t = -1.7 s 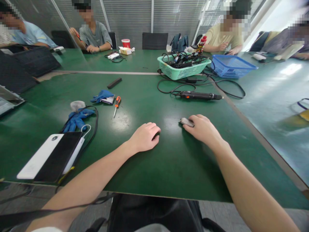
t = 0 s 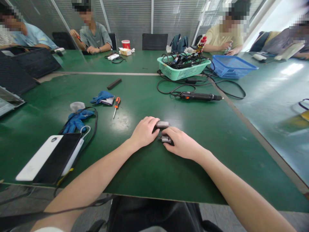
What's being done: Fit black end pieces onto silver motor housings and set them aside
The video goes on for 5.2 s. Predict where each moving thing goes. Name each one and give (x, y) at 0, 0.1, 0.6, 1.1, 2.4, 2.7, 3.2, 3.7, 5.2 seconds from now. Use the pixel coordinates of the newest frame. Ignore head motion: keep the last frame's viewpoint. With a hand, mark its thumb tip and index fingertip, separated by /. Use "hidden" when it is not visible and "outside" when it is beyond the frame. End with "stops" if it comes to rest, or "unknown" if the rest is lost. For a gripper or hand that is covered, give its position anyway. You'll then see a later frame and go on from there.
left hand: (157, 130)/(160, 122) (157, 130)/(160, 122) (156, 130)/(159, 121) (155, 129)/(158, 123) (159, 143)/(159, 140) stops

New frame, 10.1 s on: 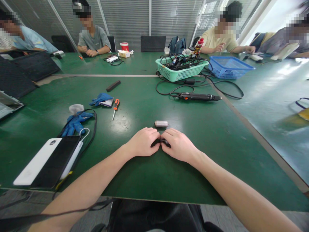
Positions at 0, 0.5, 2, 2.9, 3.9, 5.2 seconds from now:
silver cylindrical motor with black end: (164, 142) (164, 142) (164, 142) (170, 141) (221, 120) (222, 123)
left hand: (159, 144)/(157, 143) (158, 144)/(157, 142) (158, 144)/(156, 142) (158, 144)/(158, 141) (157, 145)/(158, 141) (153, 133)/(153, 133)
right hand: (164, 142)/(163, 143) (163, 142)/(163, 143) (163, 142)/(162, 144) (168, 141)/(167, 142) (214, 119)/(216, 121) (164, 129)/(162, 123)

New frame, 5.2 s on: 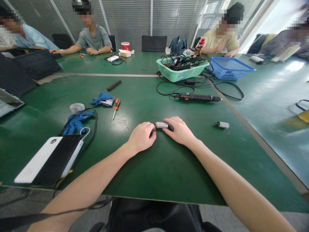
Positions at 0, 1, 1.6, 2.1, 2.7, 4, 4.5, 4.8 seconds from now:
silver cylindrical motor with black end: (162, 125) (165, 135) (165, 139) stops
left hand: (154, 133)/(154, 133) (157, 138)/(158, 135) (157, 140)/(157, 139) (157, 141)/(157, 141) (158, 141)/(158, 140) stops
right hand: (165, 129)/(163, 123) (162, 138)/(161, 135) (164, 142)/(161, 139) (162, 142)/(161, 139) (163, 142)/(161, 136) (164, 142)/(162, 140) stops

